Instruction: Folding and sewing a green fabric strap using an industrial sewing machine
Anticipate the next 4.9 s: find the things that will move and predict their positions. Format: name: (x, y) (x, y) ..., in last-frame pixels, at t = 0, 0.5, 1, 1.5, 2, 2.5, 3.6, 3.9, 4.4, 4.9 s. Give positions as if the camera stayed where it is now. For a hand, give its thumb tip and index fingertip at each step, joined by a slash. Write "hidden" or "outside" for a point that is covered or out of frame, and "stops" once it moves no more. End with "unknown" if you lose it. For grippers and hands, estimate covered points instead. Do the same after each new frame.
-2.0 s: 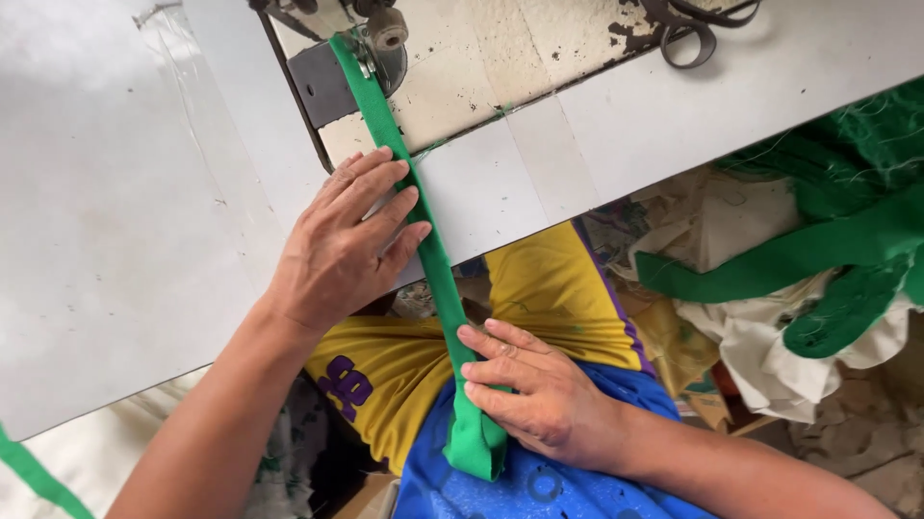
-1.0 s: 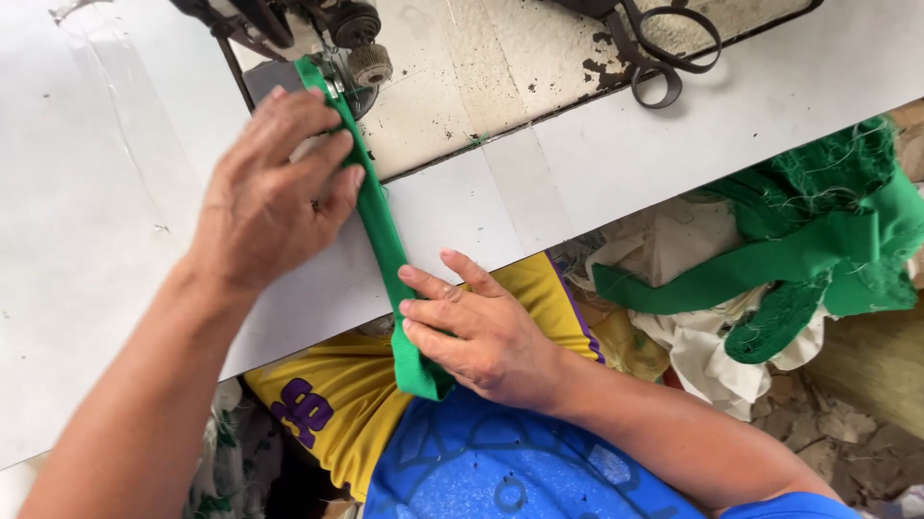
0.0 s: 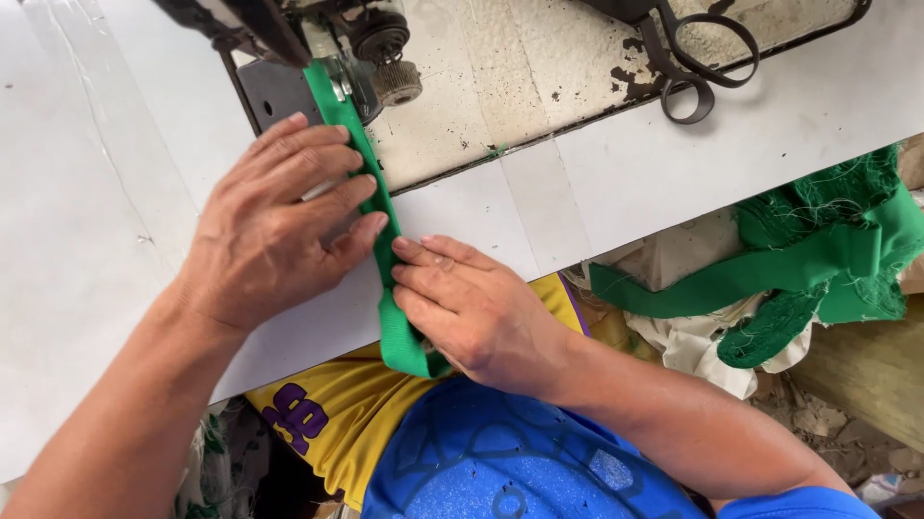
narrow folded green fabric strap: (378, 202) (366, 194) (366, 195) (339, 188) (358, 193) (361, 195) (393, 238) (390, 241) (378, 230) (375, 231)
left hand: (386, 207)/(374, 191) (364, 179)/(352, 167) (368, 214)/(365, 210) (326, 102)/(318, 109) (314, 118)/(308, 121) (434, 375)/(450, 357) (414, 394)/(424, 395) (434, 395)/(428, 399) (435, 414)/(432, 417) (432, 421)/(423, 452)
right hand: (420, 305)/(392, 292) (387, 246)/(376, 237) (380, 241)/(369, 229) (350, 135)/(343, 143) (431, 337)/(470, 322) (477, 455)/(481, 456) (461, 374)/(454, 390) (461, 382)/(476, 400) (448, 408)/(465, 415) (442, 422)/(449, 418)

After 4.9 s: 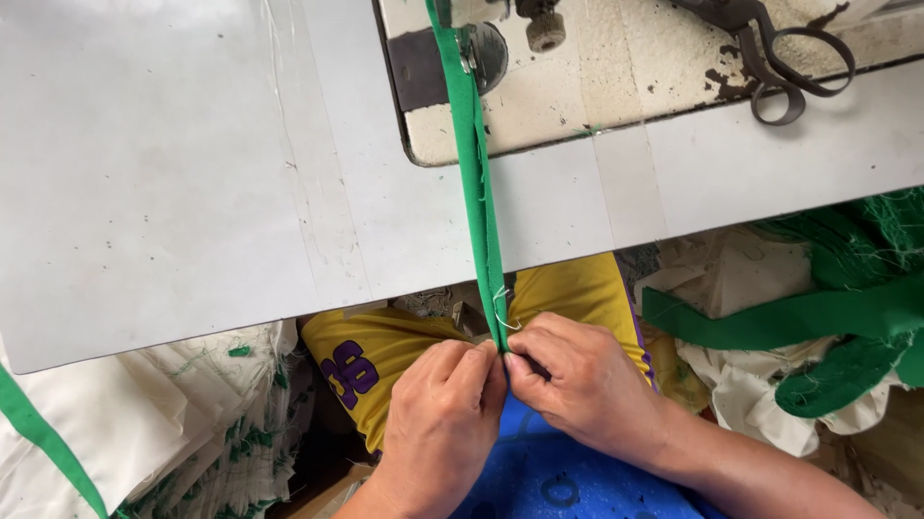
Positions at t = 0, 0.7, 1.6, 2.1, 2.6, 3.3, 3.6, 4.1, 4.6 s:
narrow folded green fabric strap: (475, 180) (477, 195) (480, 202) (480, 184) (500, 219) (504, 236) (498, 234) (500, 236) (485, 191)
left hand: (499, 354)/(487, 380) (529, 365)/(502, 351) (495, 360)/(493, 354) (459, 312)/(466, 319) (491, 188)/(460, 228) (494, 191)/(470, 220) (489, 191)/(466, 222) (488, 191)/(467, 222) (488, 167)/(471, 146)
right hand: (507, 358)/(513, 358) (543, 375)/(488, 363) (514, 352)/(494, 333) (507, 339)/(501, 337) (516, 331)/(512, 334) (532, 314)/(542, 331) (522, 328)/(514, 317) (523, 333)/(508, 331) (518, 329)/(505, 332)

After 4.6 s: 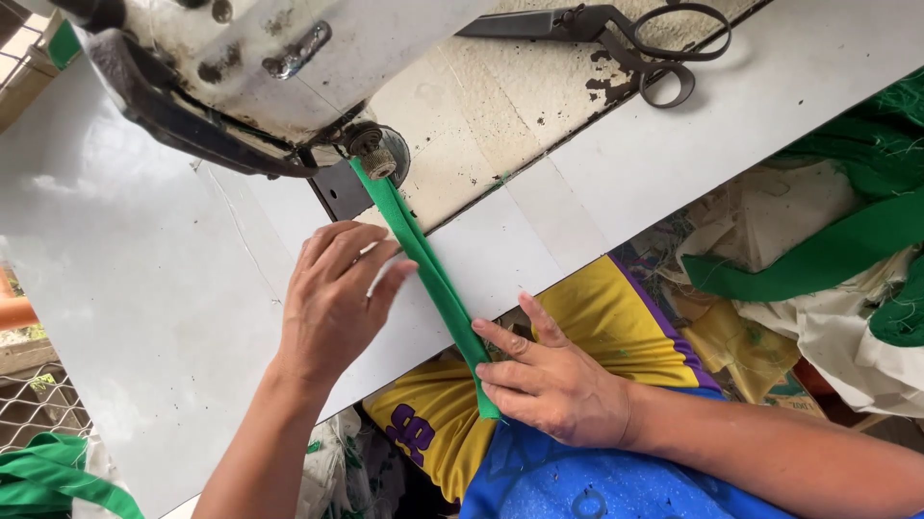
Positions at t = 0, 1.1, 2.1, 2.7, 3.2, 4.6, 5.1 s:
narrow folded green fabric strap: (429, 274) (431, 276) (428, 278) (434, 287) (424, 277) (411, 242) (401, 227)
left hand: (414, 262)/(394, 250) (391, 215)/(392, 223) (387, 215)/(402, 216) (423, 265)/(411, 229) (417, 256)/(409, 229) (415, 243)/(403, 218) (407, 218)/(400, 200)
right hand: (494, 389)/(488, 392) (490, 387)/(495, 395) (478, 389)/(488, 403) (495, 392)/(491, 393) (480, 381)/(473, 380) (455, 324)/(440, 314) (428, 287)/(427, 290)

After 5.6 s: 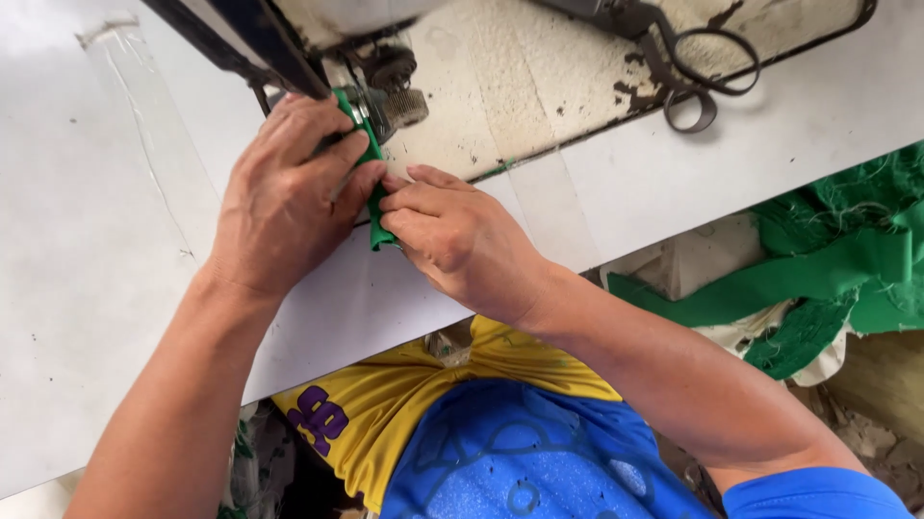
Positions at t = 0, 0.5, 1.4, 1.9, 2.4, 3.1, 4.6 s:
narrow folded green fabric strap: (371, 156) (309, 176) (284, 105) (127, 36) (97, 2) outside hidden
wide green fabric strip: (765, 277) (765, 277) (765, 277) (765, 277) hidden hidden (892, 268)
left hand: (382, 149)/(362, 153) (374, 257)/(391, 232) (354, 186)/(364, 174) (306, 114)/(323, 110) (278, 65)/(314, 60) (223, 33)/(180, 98) unknown
right hand: (395, 223)/(397, 239) (408, 253)/(397, 231) (393, 227)/(392, 178) (405, 169)/(410, 131) (416, 136)/(398, 122) (415, 137)/(403, 118) (895, 250)/(919, 281)

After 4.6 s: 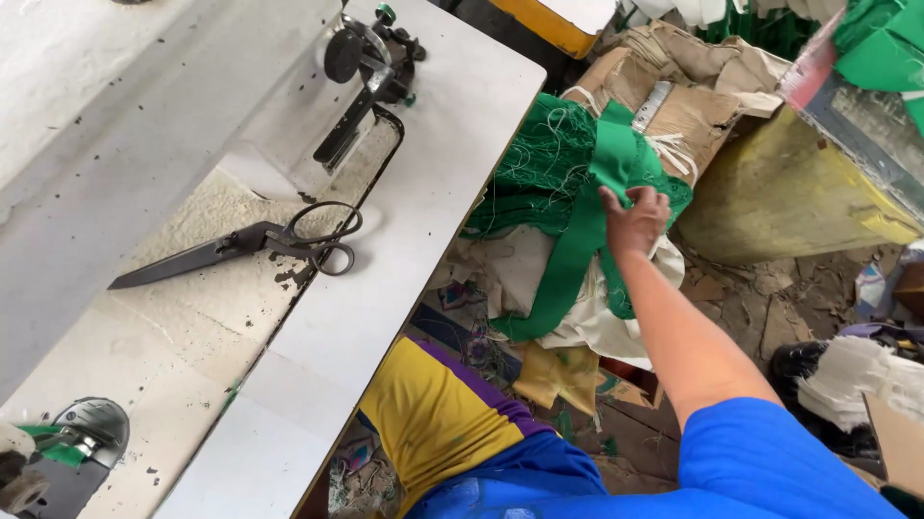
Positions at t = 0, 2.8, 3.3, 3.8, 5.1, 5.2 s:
wide green fabric strip: (589, 216) hidden outside outside outside outside

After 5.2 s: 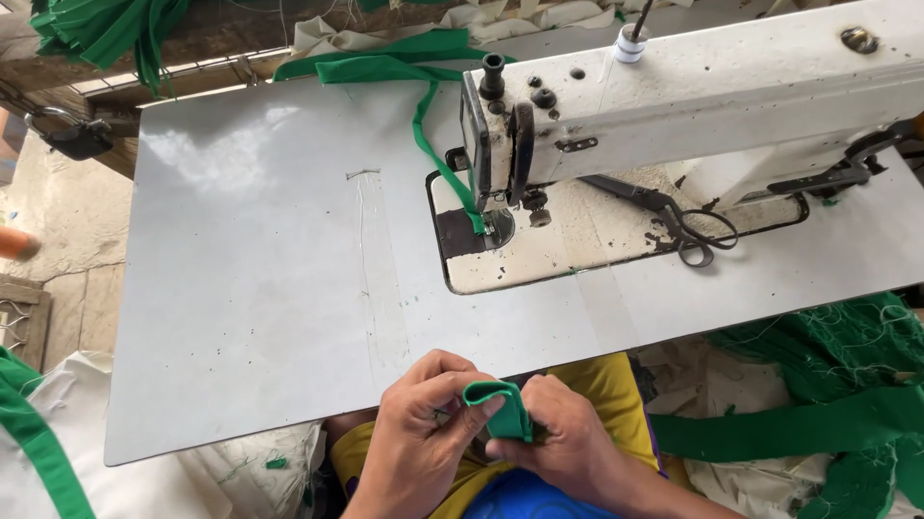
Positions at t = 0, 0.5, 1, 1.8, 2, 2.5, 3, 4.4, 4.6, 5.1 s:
wide green fabric strip: (501, 408) (533, 407) (585, 398) (600, 379) (588, 374) (575, 356) (568, 361) (555, 362) (554, 351) (578, 351)
left hand: (501, 404)/(505, 401) (531, 393)/(511, 365) (576, 413)/(568, 386) (577, 388)/(570, 368) (572, 380)/(570, 357) (566, 367)/(570, 375) (553, 373)/(571, 381) (535, 365)/(542, 352) (546, 359)/(537, 345) (560, 369)/(552, 352)
right hand: (491, 451)/(517, 436) (565, 437)/(560, 398) (577, 433)/(580, 406) (618, 383)/(623, 362) (604, 384)/(609, 364) (586, 369)/(604, 377) (566, 368)/(584, 372) (573, 364)/(587, 368) (564, 363)/(579, 373) (599, 359)/(613, 365)

